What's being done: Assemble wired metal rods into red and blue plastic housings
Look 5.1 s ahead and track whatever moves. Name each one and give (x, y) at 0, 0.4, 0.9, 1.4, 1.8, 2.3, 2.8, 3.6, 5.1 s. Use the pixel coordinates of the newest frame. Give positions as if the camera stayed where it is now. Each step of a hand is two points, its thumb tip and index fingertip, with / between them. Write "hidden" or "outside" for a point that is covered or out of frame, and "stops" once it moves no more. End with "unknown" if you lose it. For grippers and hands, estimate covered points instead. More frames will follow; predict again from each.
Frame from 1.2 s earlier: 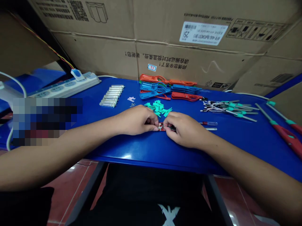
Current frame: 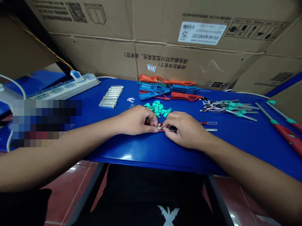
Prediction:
left hand: (158, 132)/(157, 129) (158, 132)/(157, 129) (158, 131)/(157, 129) (157, 131)/(157, 127) (158, 131)/(156, 126) (157, 125)/(155, 123) (156, 125)/(155, 125) (158, 124)/(154, 125) (156, 129)/(154, 127)
right hand: (166, 129)/(166, 132) (166, 129)/(165, 132) (165, 129)/(164, 132) (177, 132)/(169, 131) (174, 133)/(166, 131) (170, 130)/(168, 130) (170, 128)/(169, 129) (169, 128)/(166, 128) (163, 126)/(163, 126)

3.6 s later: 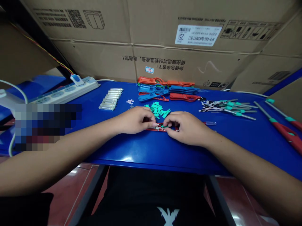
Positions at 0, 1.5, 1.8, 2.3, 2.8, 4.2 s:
right hand: (168, 129)/(165, 129) (162, 127)/(162, 127) (162, 127)/(162, 127) (166, 132)/(161, 131) stops

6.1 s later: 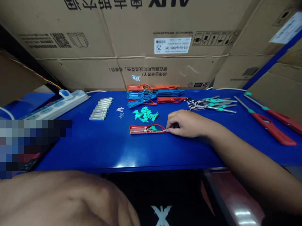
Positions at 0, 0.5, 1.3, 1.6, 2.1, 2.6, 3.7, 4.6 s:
red plastic housing cover: (170, 99) (170, 99) (168, 100) (155, 108) (150, 127) (150, 127) (149, 130) (152, 132)
right hand: (170, 130)/(169, 132) (173, 118)/(170, 118) (178, 101)/(176, 101) (167, 100)/(164, 103) (155, 132)/(150, 123) (156, 133)/(149, 126) (155, 134)/(151, 126) (181, 135)/(182, 129)

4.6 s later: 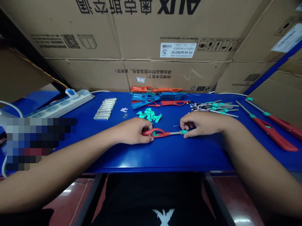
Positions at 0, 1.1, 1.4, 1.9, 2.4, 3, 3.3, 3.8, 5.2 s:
red lighter body with metal rod: (162, 133) (160, 125) (161, 124) (157, 125) (149, 104) (154, 100) (165, 93) (171, 91) (148, 135)
red plastic housing cover: (155, 132) (158, 125) (158, 124) (153, 124) (156, 116) (161, 107) (171, 100) (176, 98) (159, 133)
left hand: (152, 139)/(145, 136) (156, 127)/(150, 126) (157, 126)/(150, 126) (157, 125)/(153, 128) (151, 105)/(148, 105) (150, 106)/(152, 109) (162, 141)/(150, 145) (130, 105)/(129, 109) (120, 119)/(121, 118)
right hand: (184, 137)/(185, 131) (164, 127)/(166, 122) (165, 127)/(162, 120) (165, 124)/(159, 119) (152, 128)/(158, 129) (159, 116)/(153, 109) (170, 105)/(165, 104) (174, 103)/(168, 102) (161, 140)/(152, 130)

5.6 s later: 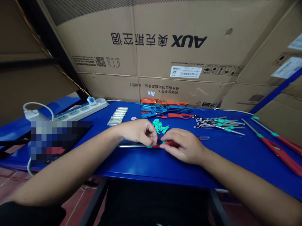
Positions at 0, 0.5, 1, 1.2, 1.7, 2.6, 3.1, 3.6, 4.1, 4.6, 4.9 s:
red lighter body with metal rod: (156, 146) (156, 144) (156, 144) (156, 144) (167, 142) (158, 143) (155, 142) (156, 144) (156, 144) (159, 143) (159, 143)
red plastic housing cover: (168, 144) (165, 143) (165, 143) (165, 143) (174, 142) (166, 144) stops
tiny metal screw: hidden (166, 134) (167, 131) (166, 129) (177, 134) (178, 141) (181, 143) (172, 138) (169, 133) (172, 141) (172, 143)
left hand: (151, 146)/(154, 146) (167, 139)/(165, 139) (169, 135)/(167, 134) (170, 134)/(166, 134) (171, 147)/(173, 137) (158, 149)/(162, 142) (153, 148)/(158, 141) (170, 139)/(171, 138) (173, 136)/(168, 137) (172, 151)/(171, 143) (171, 151)/(171, 145)
right hand: (163, 146)/(161, 142) (169, 135)/(166, 136) (170, 133)/(166, 133) (169, 132)/(165, 132) (179, 134)/(177, 136) (182, 142)/(178, 144) (184, 144)/(182, 144) (176, 136)/(173, 137) (173, 136)/(170, 136) (176, 142)/(173, 143) (174, 144)/(171, 145)

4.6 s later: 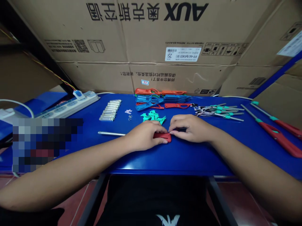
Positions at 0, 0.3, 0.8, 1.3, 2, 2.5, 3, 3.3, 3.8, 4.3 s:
small screwdriver with clear handle: hidden hidden hidden hidden hidden (194, 125) (186, 118) (176, 119) (178, 121) (180, 115)
right hand: (174, 133)/(170, 134) (172, 135)/(169, 137) (176, 137)/(169, 138) (175, 138)/(169, 140) (177, 136)/(170, 137) (197, 130)/(196, 125) (194, 118)/(190, 114) (182, 116)/(178, 112) (184, 118)/(175, 113) (165, 119)/(186, 122)

